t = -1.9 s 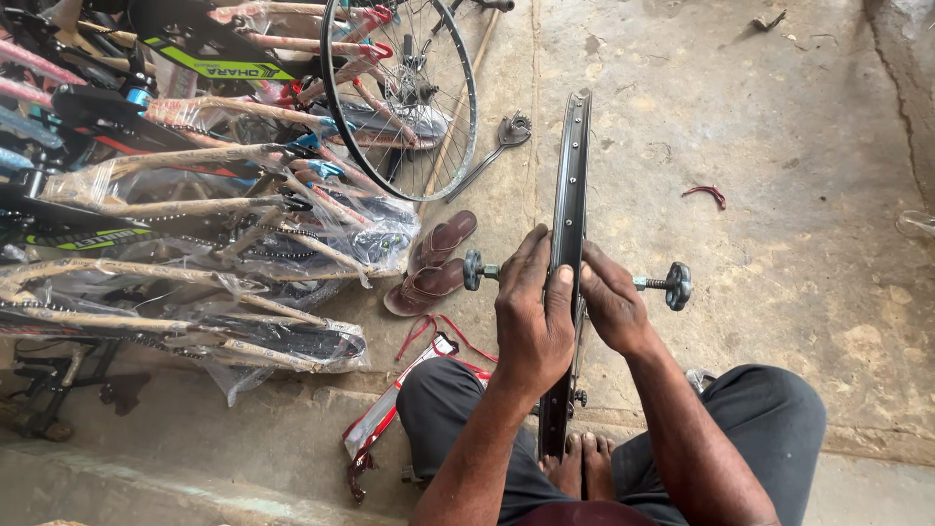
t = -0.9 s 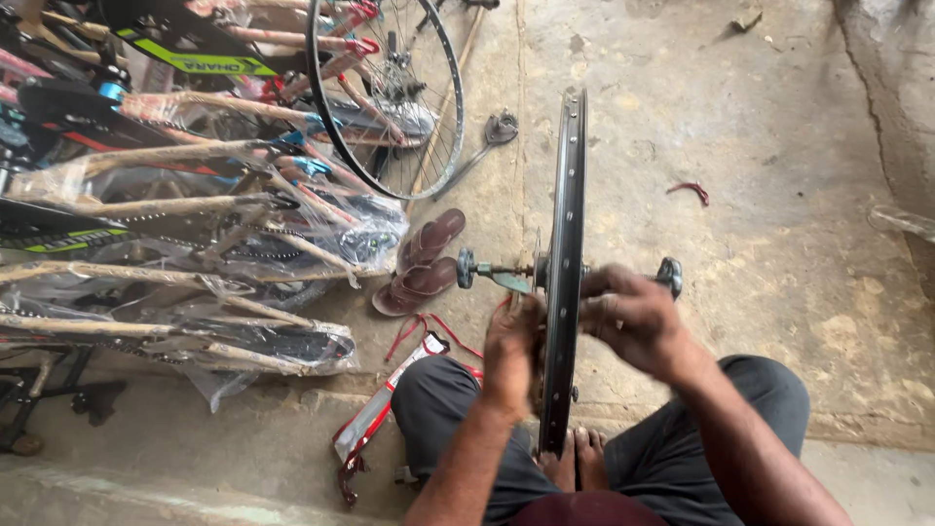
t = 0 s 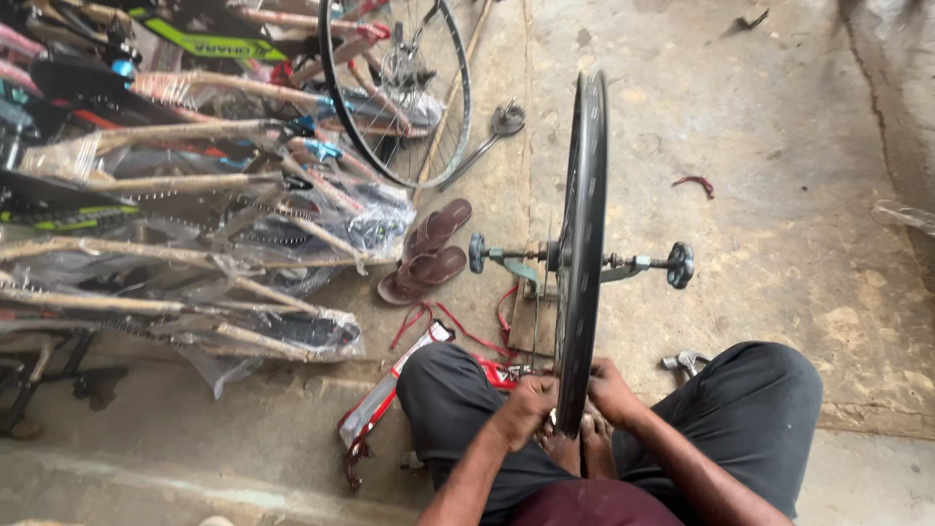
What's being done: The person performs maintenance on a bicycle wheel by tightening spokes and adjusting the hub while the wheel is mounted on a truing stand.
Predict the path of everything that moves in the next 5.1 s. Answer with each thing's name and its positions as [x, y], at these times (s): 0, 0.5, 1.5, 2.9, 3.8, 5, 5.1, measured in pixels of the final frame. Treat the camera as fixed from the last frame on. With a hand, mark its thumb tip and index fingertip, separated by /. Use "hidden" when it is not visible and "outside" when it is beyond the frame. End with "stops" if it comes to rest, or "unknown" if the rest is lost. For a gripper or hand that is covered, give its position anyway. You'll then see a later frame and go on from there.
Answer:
black bicycle wheel with disc rotor: [580, 256] [580, 253] [560, 261] [575, 265] [570, 249] stops
left hand: [568, 395]/[555, 404] [570, 403]/[557, 390] [561, 363]/[554, 344] [549, 406]/[550, 409] [568, 253]/[556, 209] stops
right hand: [572, 376]/[558, 371] [578, 409]/[570, 401] [582, 382]/[570, 365] [563, 408]/[550, 378] [581, 284]/[587, 280] [569, 269]/[576, 254] [568, 250]/[593, 255]

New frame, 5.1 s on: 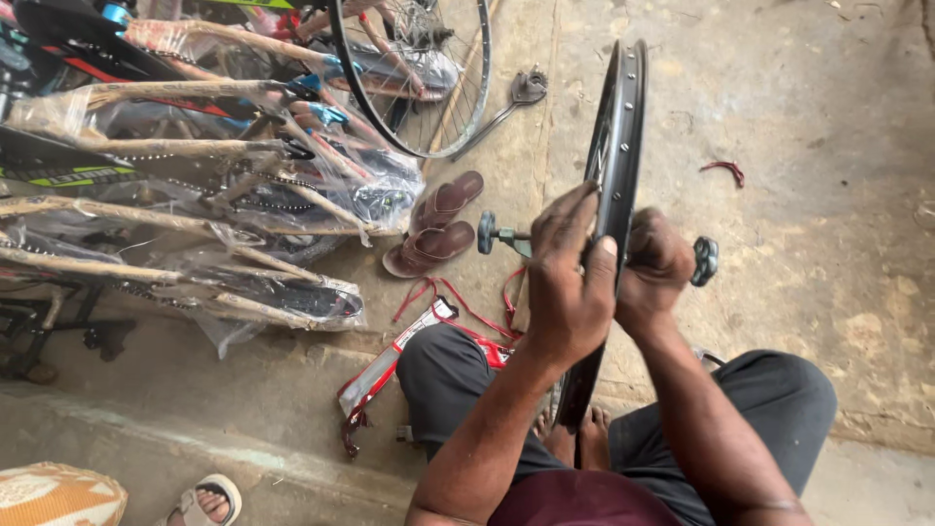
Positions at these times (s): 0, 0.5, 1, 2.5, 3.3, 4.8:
black bicycle wheel with disc rotor: [603, 241] [607, 245] [603, 262] [601, 266] [604, 267] [565, 259]
round metal spoke wrench: hidden [650, 213] hidden hidden hidden [629, 308]
left hand: [603, 246]/[592, 200] [602, 275]/[599, 247] [608, 261]/[595, 217] [605, 256]/[595, 213] [609, 259]/[607, 217] [536, 326]/[529, 323]
right hand: [594, 241]/[620, 248] [631, 241]/[639, 233] [618, 276]/[599, 251] [592, 262]/[600, 251] [607, 275]/[601, 243] [641, 306]/[638, 304]

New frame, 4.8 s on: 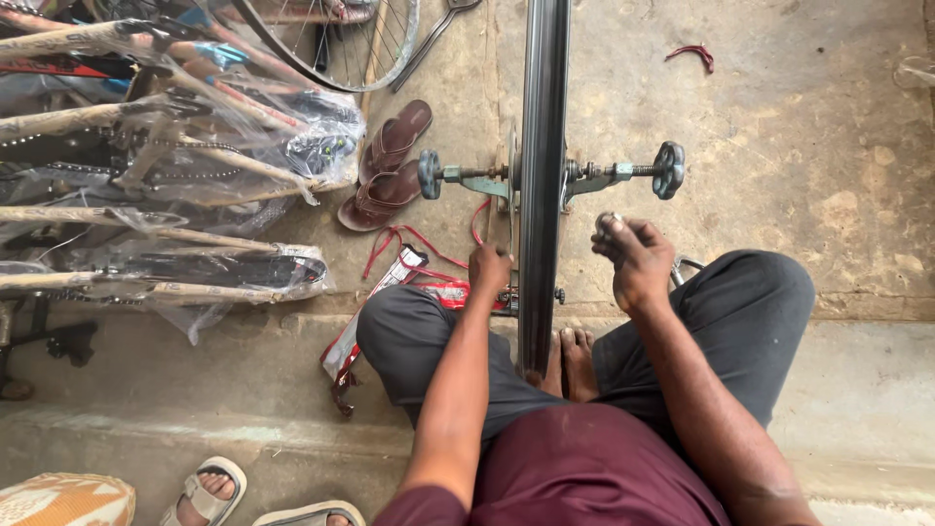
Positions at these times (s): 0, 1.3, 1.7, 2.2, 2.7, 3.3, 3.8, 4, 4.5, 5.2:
black bicycle wheel with disc rotor: [542, 175] [542, 175] [542, 175] [542, 175] [544, 174] [549, 175] [552, 179] [550, 174] [542, 171] [529, 152]
round metal spoke wrench: [605, 226] [591, 287] [579, 320] [564, 332] [556, 335] hidden hidden hidden [563, 329] [565, 319]
left hand: [513, 255]/[506, 253] [517, 209]/[510, 217] [517, 210]/[510, 213] [518, 210]/[511, 212] [515, 212]/[512, 213] [520, 216]/[513, 215] [517, 215]/[512, 217] [516, 214]/[513, 216] [514, 207]/[511, 208] [516, 298]/[512, 295]
right hand: [618, 222]/[614, 220] [595, 285]/[591, 272] [578, 352]/[573, 333] [551, 371]/[552, 337] [538, 371]/[545, 345] [538, 369]/[541, 348] [548, 351]/[542, 327] [545, 380]/[554, 352] [543, 371]/[554, 338] [568, 343]/[567, 327]

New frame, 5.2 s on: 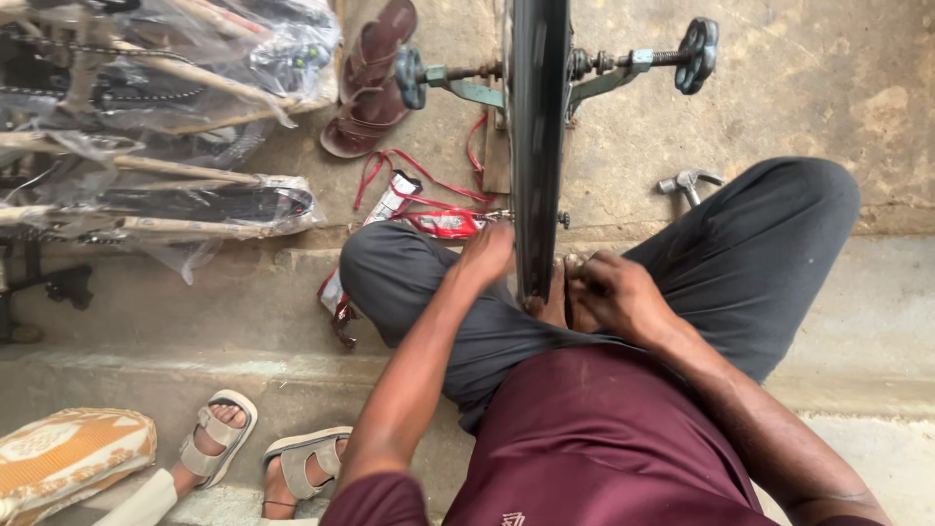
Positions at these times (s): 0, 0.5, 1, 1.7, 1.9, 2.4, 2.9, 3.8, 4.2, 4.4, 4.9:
black bicycle wheel with disc rotor: [536, 76] [605, 78] [610, 63] [605, 78] [599, 75] [593, 70] [582, 80] [577, 76] [577, 49] stops
round metal spoke wrench: [573, 264] hidden hidden hidden hidden hidden hidden hidden hidden [617, 46] hidden
left hand: [521, 243]/[516, 239] [543, 297]/[533, 255] [533, 298]/[509, 249] [534, 232]/[505, 167] [528, 205]/[486, 121] [530, 148]/[492, 63] [524, 116]/[498, 35] [503, 184]/[516, 107] [514, 107]/[533, 86] [476, 119]/[515, 92] [528, 100]/[484, 21]
right hand: [575, 290]/[575, 273] [575, 303]/[584, 289] [603, 219]/[606, 189] [604, 86]/[591, 54] [586, 89]/[553, 50] [547, 72]/[587, 97] [539, 98]/[554, 65] [571, 160]/[549, 131] [579, 147]/[564, 125] [612, 85]/[620, 61] [578, 68]/[553, 32]

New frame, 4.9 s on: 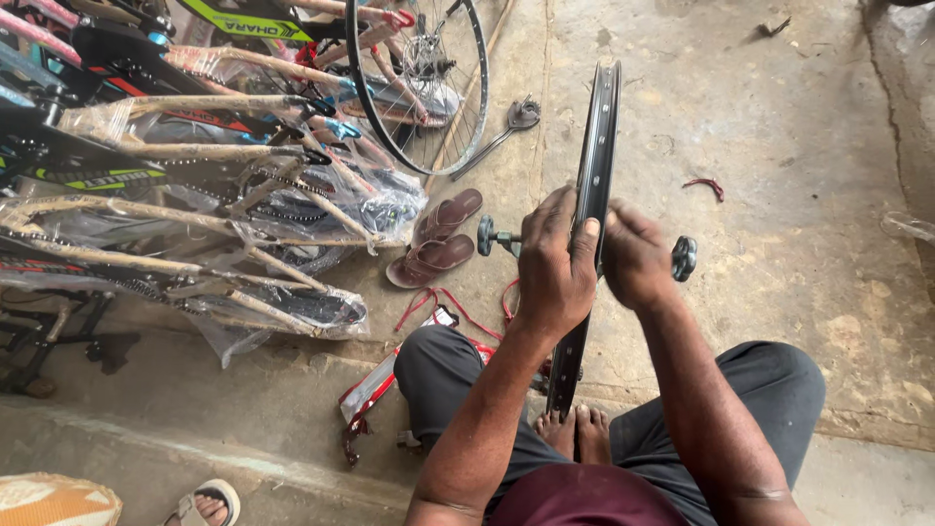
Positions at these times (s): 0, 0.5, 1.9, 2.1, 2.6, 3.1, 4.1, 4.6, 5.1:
black bicycle wheel with disc rotor: [584, 243] [585, 246] [583, 234] [583, 248] [585, 265] [580, 267] [579, 258] [584, 257] [581, 270]
round metal spoke wrench: hidden hidden [625, 170] [608, 262] hidden hidden hidden hidden [633, 257]
left hand: [590, 225]/[571, 192] [589, 223]/[580, 193] [563, 283]/[565, 274] [573, 239]/[573, 221] [587, 245]/[582, 217] [581, 255]/[575, 223] [582, 249]/[583, 218] [598, 206]/[583, 172] [600, 217]/[594, 183]
right hand: [605, 228]/[591, 210] [586, 232]/[606, 246] [620, 198]/[620, 186] [605, 261]/[608, 254] [602, 256]/[584, 239] [579, 269]/[595, 270] [594, 286]/[582, 259] [578, 283]/[597, 275] [639, 271]/[640, 263]

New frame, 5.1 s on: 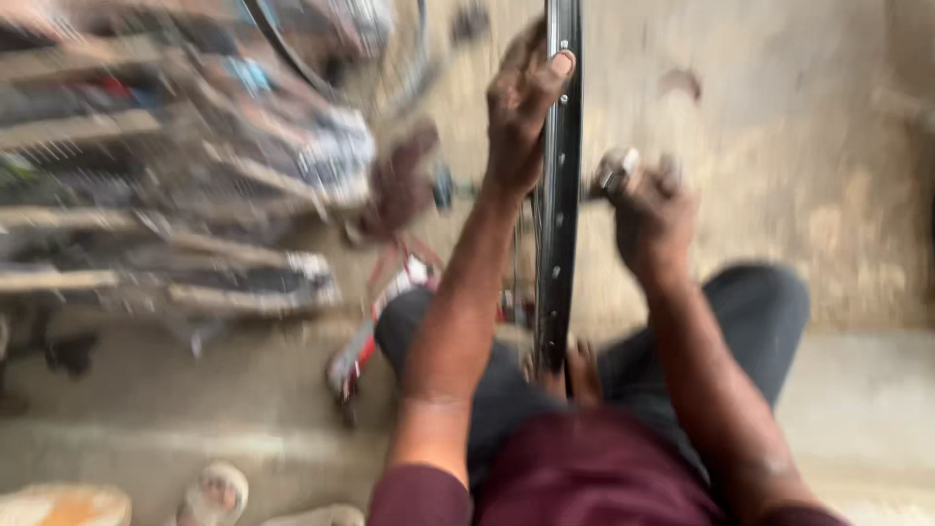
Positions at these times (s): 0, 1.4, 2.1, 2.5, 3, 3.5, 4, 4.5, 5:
black bicycle wheel with disc rotor: [557, 190] [547, 142] [547, 142] [547, 142] [547, 142] [547, 142] [547, 142] [559, 147] [563, 148]
round metal spoke wrench: [615, 172] [590, 263] [589, 286] [585, 286] [582, 289] hidden hidden hidden hidden
left hand: [572, 129]/[563, 83] [511, 225]/[509, 220] [502, 235]/[502, 226] [505, 225]/[507, 229] [503, 229]/[506, 227] [491, 245]/[483, 237] [483, 317]/[487, 303] [513, 335]/[519, 309] [532, 333]/[529, 309]
right hand: [623, 189]/[624, 179] [594, 266]/[594, 257] [595, 289]/[591, 278] [592, 289]/[588, 280] [588, 290]/[585, 278] [561, 232]/[562, 238] [559, 227]/[556, 232] [563, 212]/[555, 211] [558, 214]/[550, 215]

